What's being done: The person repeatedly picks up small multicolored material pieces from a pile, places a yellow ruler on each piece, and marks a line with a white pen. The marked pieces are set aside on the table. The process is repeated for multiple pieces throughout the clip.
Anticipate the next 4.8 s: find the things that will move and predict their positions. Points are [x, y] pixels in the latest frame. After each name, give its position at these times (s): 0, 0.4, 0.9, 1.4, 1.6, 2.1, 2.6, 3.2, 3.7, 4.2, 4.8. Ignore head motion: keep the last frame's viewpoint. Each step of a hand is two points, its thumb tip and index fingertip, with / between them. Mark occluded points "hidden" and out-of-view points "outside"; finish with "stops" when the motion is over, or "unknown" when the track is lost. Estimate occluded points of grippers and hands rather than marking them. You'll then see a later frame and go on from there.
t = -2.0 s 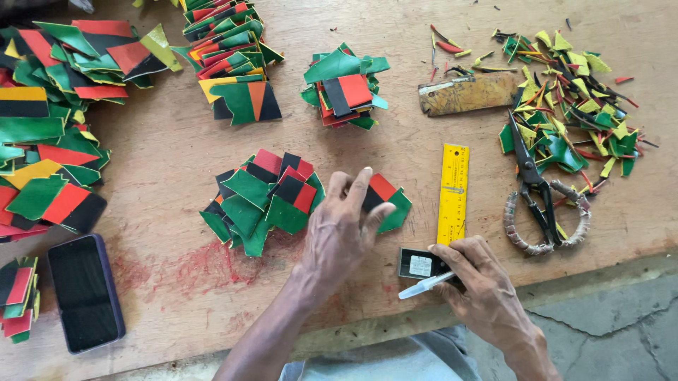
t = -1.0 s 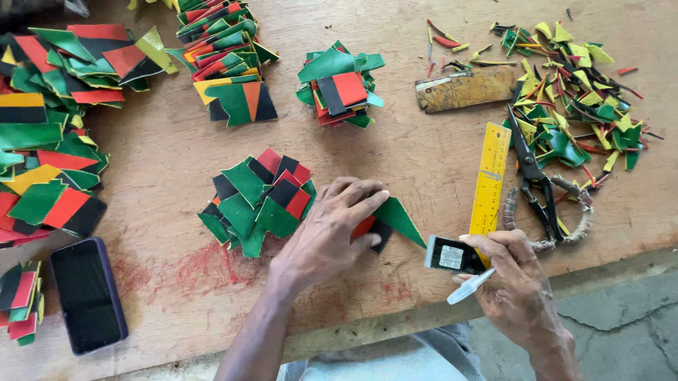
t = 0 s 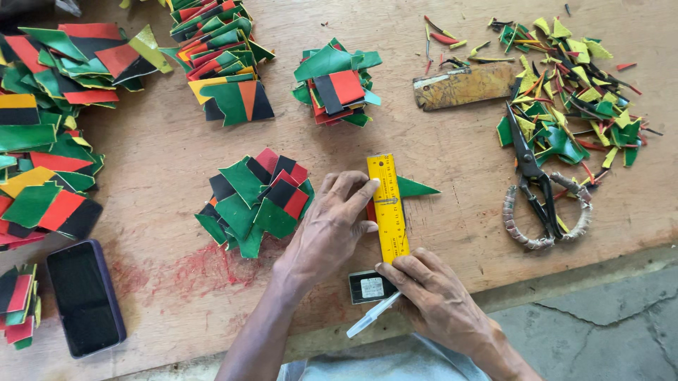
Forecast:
right hand: [401, 303]/[382, 268] [398, 301]/[380, 267] [398, 302]/[378, 268] [392, 304]/[378, 267] [385, 304]/[379, 266] [384, 306]/[380, 266] [384, 307]/[379, 267] [387, 306]/[380, 267] [389, 305]/[379, 268] [390, 305]/[380, 268] [394, 304]/[379, 266]

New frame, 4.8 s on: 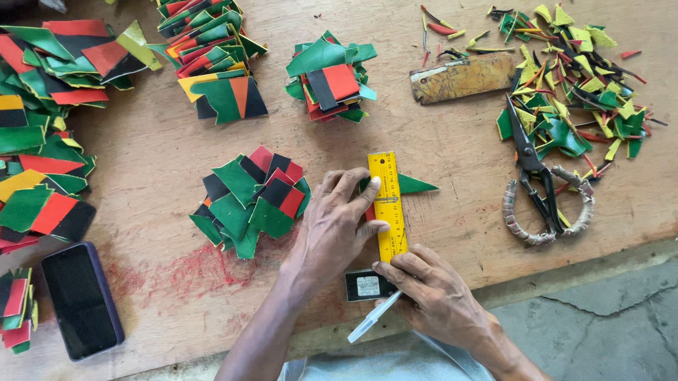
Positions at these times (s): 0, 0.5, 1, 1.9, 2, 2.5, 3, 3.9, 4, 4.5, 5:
yellow try-square ruler with black handle: [389, 221] [386, 227] [383, 225] [380, 227] [382, 228] [458, 207] [465, 205] stops
white pen: [378, 314] [490, 245] [454, 202] [381, 285] [366, 293] [426, 256] stops
red and black piece with long green point: [394, 193] [393, 194] [388, 192] [388, 193] [388, 194] [382, 193] [365, 120] [329, 70] stops
left hand: [385, 229]/[376, 183] [381, 232]/[374, 184] [378, 228]/[383, 190] [375, 233]/[377, 182] [374, 235]/[371, 174] [372, 234]/[356, 173] [336, 135]/[335, 108] [277, 225]/[258, 182] [276, 222]/[259, 186] [275, 220]/[264, 180] [267, 219]/[257, 211]
right hand: [391, 302]/[375, 265] [440, 229]/[423, 207] [411, 192]/[409, 180] [395, 295]/[376, 258] [375, 311]/[370, 267] [425, 280]/[433, 238] [418, 273]/[432, 233] stops

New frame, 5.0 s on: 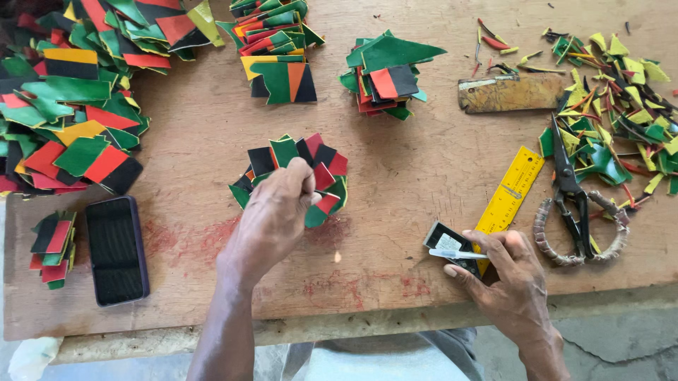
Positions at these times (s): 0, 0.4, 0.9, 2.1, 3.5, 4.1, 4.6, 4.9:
yellow try-square ruler with black handle: [501, 207] [499, 207] [495, 206] [418, 215] stops
white pen: [460, 254] [456, 253] [453, 255] [392, 295] stops
red and black piece with blunt green end: [308, 187] [315, 190] [419, 191] [422, 186] stops
left hand: [313, 197]/[306, 187] [322, 200]/[313, 190] [422, 198]/[417, 167] [399, 213]/[410, 161] [400, 211]/[415, 168] [400, 211]/[412, 166] [401, 210]/[412, 166] [391, 201]/[412, 167]
right hand: [448, 273]/[468, 232] [446, 272]/[466, 231] [449, 275]/[462, 228] [417, 295]/[404, 254] stops

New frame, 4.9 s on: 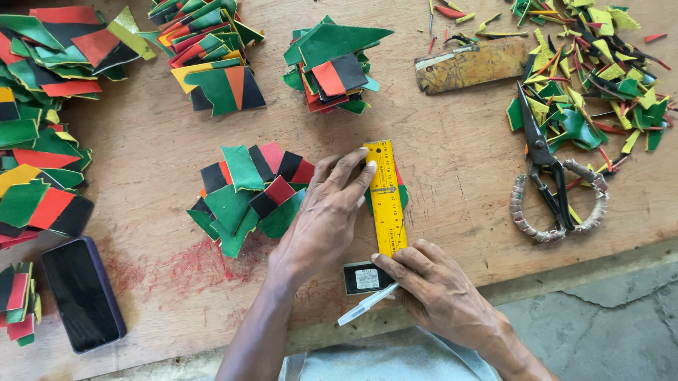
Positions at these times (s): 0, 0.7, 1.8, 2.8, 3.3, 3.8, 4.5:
yellow try-square ruler with black handle: [387, 212] [387, 212] [387, 212] [385, 214] [381, 215] [381, 218] [422, 204]
white pen: [370, 303] [370, 301] [371, 301] [481, 212] [449, 185] [453, 209] [401, 269]
left hand: [354, 202]/[372, 163] [351, 194]/[353, 128] [362, 200]/[368, 147] [380, 219]/[382, 173] [377, 219]/[381, 175] [378, 219]/[380, 175] [352, 198]/[357, 150]
right hand: [398, 296]/[377, 257] [395, 296]/[376, 257] [398, 294]/[377, 258] [431, 199]/[427, 186] [406, 175]/[404, 168] [405, 196]/[403, 187] [407, 288]/[405, 245]

